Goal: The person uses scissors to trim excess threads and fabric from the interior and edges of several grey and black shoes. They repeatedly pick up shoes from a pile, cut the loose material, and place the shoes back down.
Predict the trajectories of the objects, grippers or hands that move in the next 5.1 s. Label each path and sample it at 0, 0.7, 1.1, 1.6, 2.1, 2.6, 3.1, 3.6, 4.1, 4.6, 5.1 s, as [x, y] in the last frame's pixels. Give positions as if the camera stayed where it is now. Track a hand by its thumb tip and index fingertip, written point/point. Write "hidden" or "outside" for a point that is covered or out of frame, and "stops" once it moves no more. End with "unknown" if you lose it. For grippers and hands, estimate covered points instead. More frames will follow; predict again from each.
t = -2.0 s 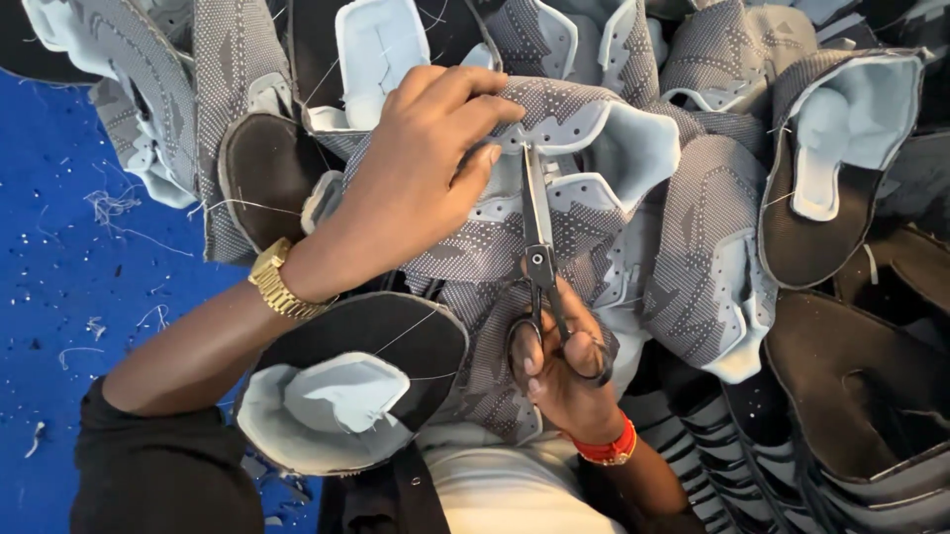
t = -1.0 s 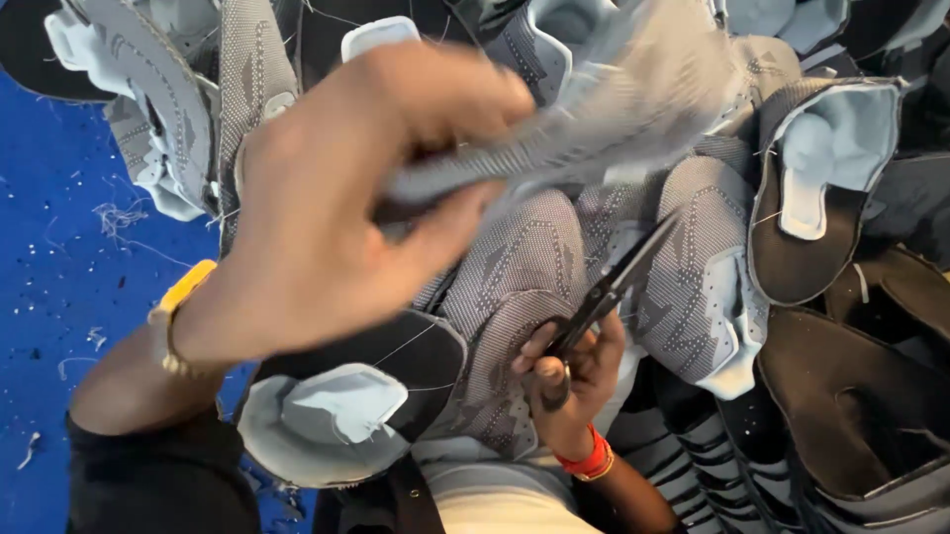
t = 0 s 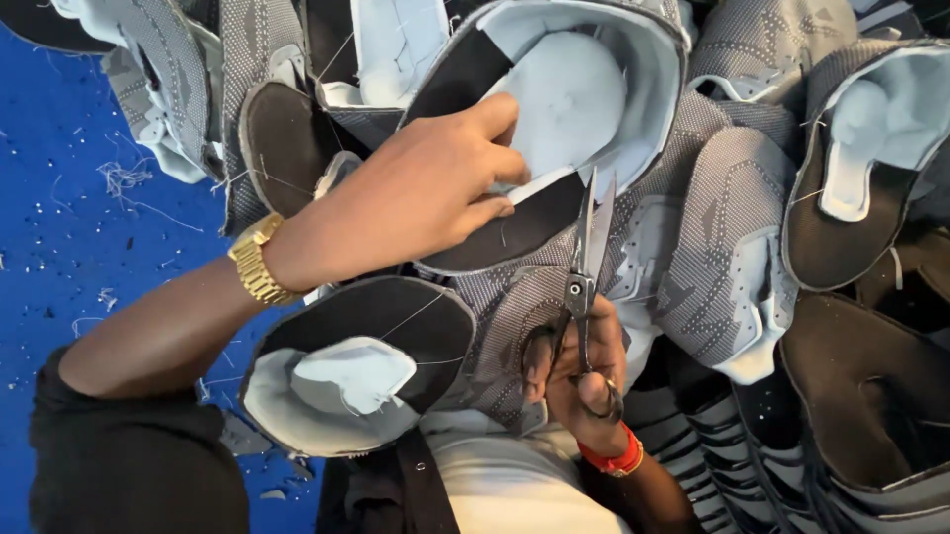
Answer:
black-handled scissors: [580, 292] [534, 295] [527, 288] [536, 269] [520, 263] [517, 264] [532, 290] [585, 231] [589, 221] [598, 227] [598, 211]
left hand: [505, 209]/[515, 181] [503, 151]/[489, 139] [502, 147]/[487, 143] [492, 128]/[470, 132] [496, 134]/[476, 137] [581, 110]/[587, 67] [577, 88]/[572, 81] [598, 92]/[574, 79] [592, 78]/[569, 64] [563, 85]/[565, 74] [551, 109]/[557, 92]
right hand: [599, 387]/[576, 295] [598, 372]/[539, 313] [582, 367]/[534, 299] [622, 329]/[542, 283] [596, 333]/[535, 281] [567, 346]/[524, 274] [580, 377]/[537, 303] [636, 311]/[595, 251] [648, 304]/[597, 239] [646, 304]/[599, 246] [666, 272]/[606, 229]

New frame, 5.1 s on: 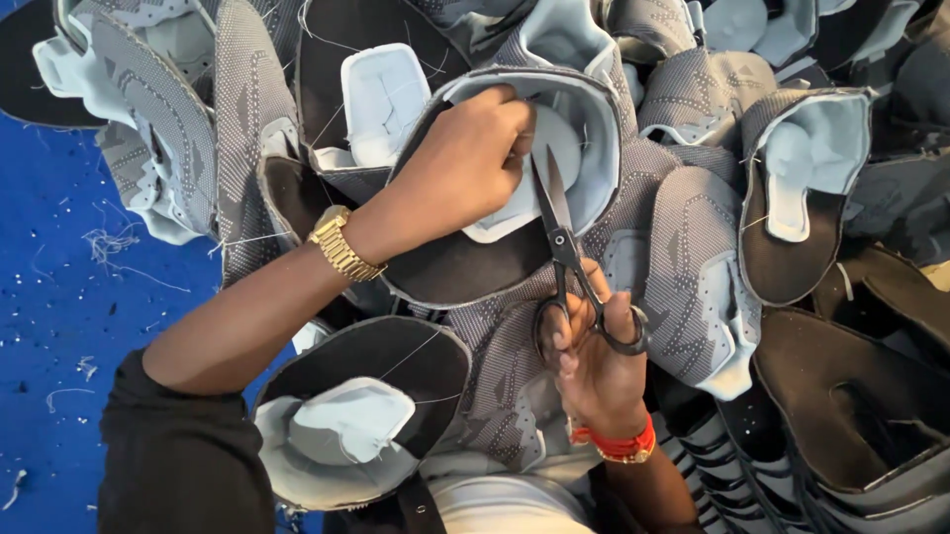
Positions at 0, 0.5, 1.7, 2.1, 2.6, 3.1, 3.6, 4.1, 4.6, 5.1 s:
black-handled scissors: [563, 245] [560, 245] [544, 254] [569, 275] [573, 264] [563, 265] [561, 296] [559, 284] [554, 284] [595, 288]
grey knit shoe upper: [505, 185] [505, 187] [505, 183] [521, 186] [521, 186] [530, 219] [531, 215] [532, 219] stops
left hand: [512, 161]/[515, 147] [523, 164]/[517, 151] [524, 165]/[509, 151] [494, 67]/[493, 13] [566, 211]/[567, 139] [527, 219]/[516, 117] [519, 206]/[515, 97] [516, 212]/[509, 91] [519, 213]/[511, 102] [500, 216]/[536, 174]
right hand: [628, 294]/[572, 261] [617, 301]/[576, 267] [588, 320]/[550, 275] [586, 355]/[575, 298] [580, 327]/[583, 283] [564, 330]/[572, 284] [631, 367]/[571, 307] [618, 358]/[555, 297] [604, 360]/[545, 290] [577, 379]/[592, 286]

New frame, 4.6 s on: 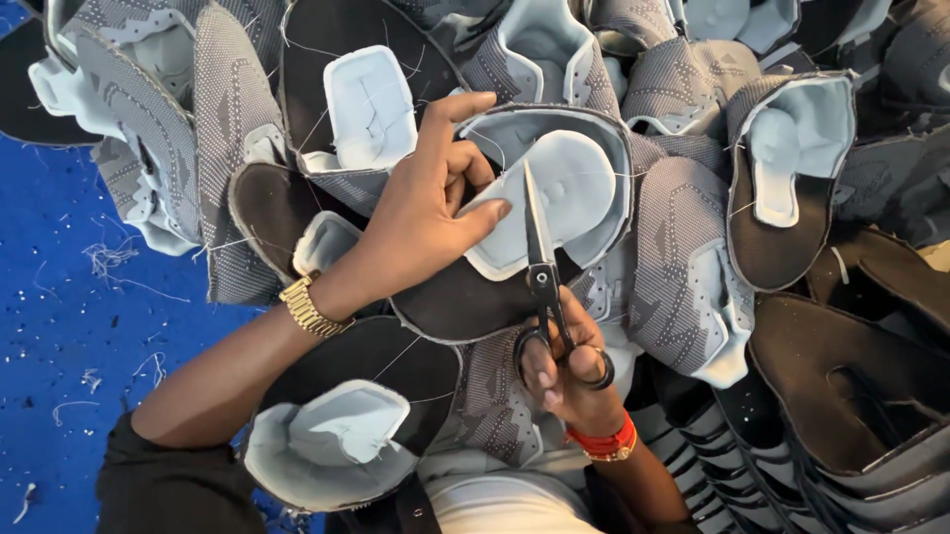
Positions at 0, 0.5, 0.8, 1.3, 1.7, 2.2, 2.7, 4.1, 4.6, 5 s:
black-handled scissors: [543, 280] [584, 283] [609, 260] [572, 225] [560, 296] [545, 315] [536, 307] [534, 301] [530, 299] [519, 302]
grey knit shoe upper: [512, 220] [514, 222] [538, 212] [508, 159] [502, 149] [506, 153] [524, 154] [531, 150] [520, 147] [490, 147]
left hand: [503, 210]/[489, 99] [484, 214]/[518, 171] [484, 228]/[495, 219] [430, 196]/[448, 200] [456, 259]/[488, 220] [484, 239]/[472, 232] [495, 235]/[485, 227] [461, 238]/[462, 219] [428, 169]/[424, 185] [441, 240]/[437, 185]
right hand: [595, 355]/[536, 287] [568, 376]/[582, 281] [587, 338]/[617, 273] [566, 276]/[574, 235] [554, 374]/[580, 302] [565, 373]/[557, 318] [566, 367]/[551, 313] [536, 366]/[551, 306] [533, 366]/[543, 304] [525, 359]/[530, 304]

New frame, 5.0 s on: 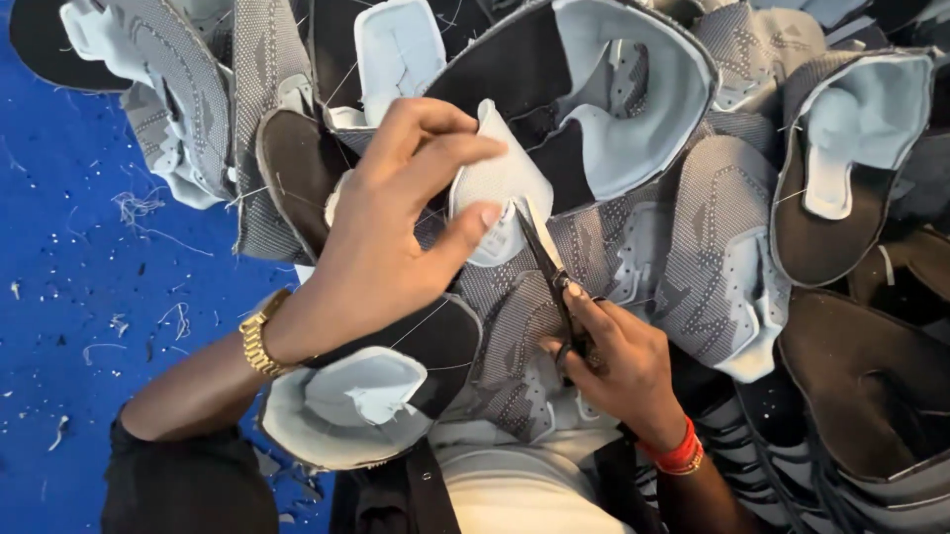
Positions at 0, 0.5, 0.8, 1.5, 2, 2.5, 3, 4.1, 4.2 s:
black-handled scissors: [560, 282] [567, 285] [559, 288] [577, 279] [575, 271] [602, 275] [640, 244] stops
grey knit shoe upper: [557, 111] [560, 109] [562, 113] [559, 116] [558, 107] [534, 88] hidden hidden hidden
grey knit shoe upper: [393, 59] [393, 59] [393, 59] [393, 59] [393, 59] [393, 59] [393, 59] [392, 13] [399, 10]
left hand: [490, 212]/[492, 151] [462, 211]/[504, 155] [478, 221]/[512, 185] [477, 214]/[517, 167] [440, 190]/[469, 143] [465, 177]/[468, 151] unknown
right hand: [560, 341]/[573, 285] [572, 339]/[582, 285] [572, 341]/[575, 287] [580, 324]/[591, 280] [581, 333]/[595, 280] [593, 323]/[607, 275] [592, 298]/[652, 258] stops

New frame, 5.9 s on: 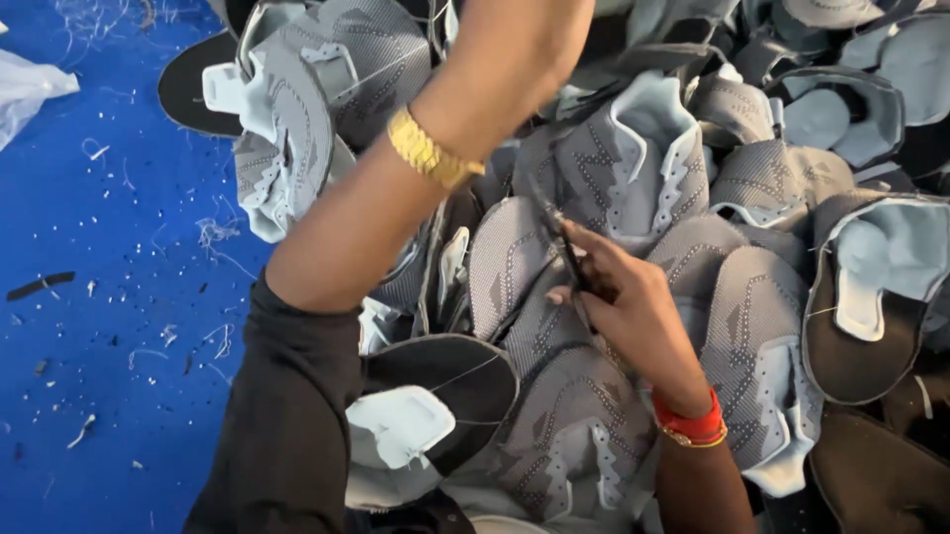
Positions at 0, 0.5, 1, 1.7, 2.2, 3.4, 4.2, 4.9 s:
black-handled scissors: [555, 225] [541, 157] [545, 139] [672, 210] [767, 263] [658, 324] [663, 378] [629, 391]
grey knit shoe upper: hidden hidden [627, 36] [687, 50] [520, 194] [585, 271] [578, 246] [571, 257]
right hand: [566, 295]/[568, 222] [536, 223]/[563, 157] [526, 190]/[553, 124] [561, 190]/[570, 185] [724, 294]/[762, 258] [650, 387]/[672, 337] [665, 446]/[681, 386] [639, 459]/[651, 402]

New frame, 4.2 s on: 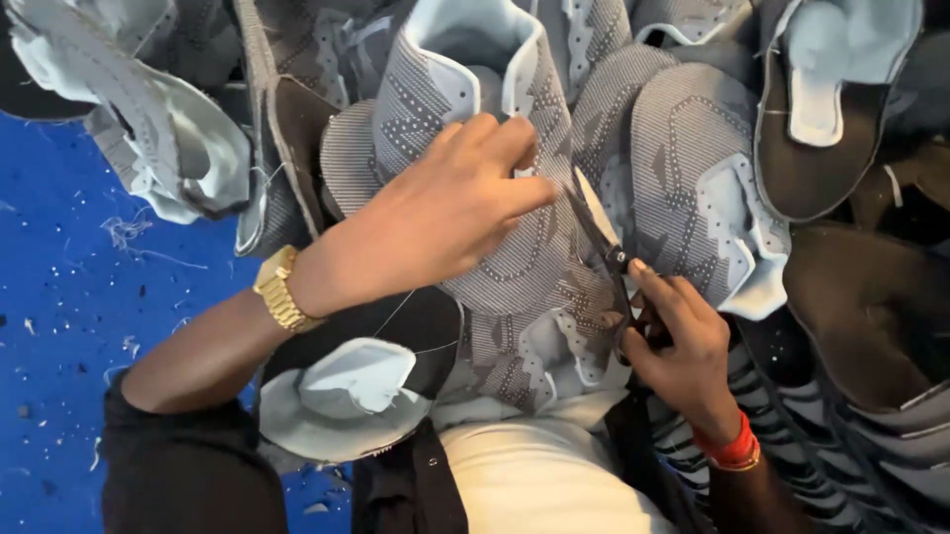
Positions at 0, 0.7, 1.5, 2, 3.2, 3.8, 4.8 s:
black-handled scissors: [616, 260] [584, 281] [599, 280] [581, 282] [573, 266] [568, 264] [546, 268]
grey knit shoe upper: [478, 141] [477, 157] [483, 151] [489, 167] [465, 162] [460, 175] [461, 167]
left hand: [512, 223]/[553, 193] [517, 178]/[520, 151] [542, 218]/[533, 188] [532, 199]/[518, 189] [508, 166]/[496, 153] [498, 171]/[468, 157] [463, 219]/[455, 220]
right hand: [630, 327]/[635, 264] [606, 345]/[607, 289] [612, 336]/[630, 279] [601, 347]/[608, 287] [608, 326]/[592, 265] [606, 327]/[584, 264] [587, 323]/[562, 267]

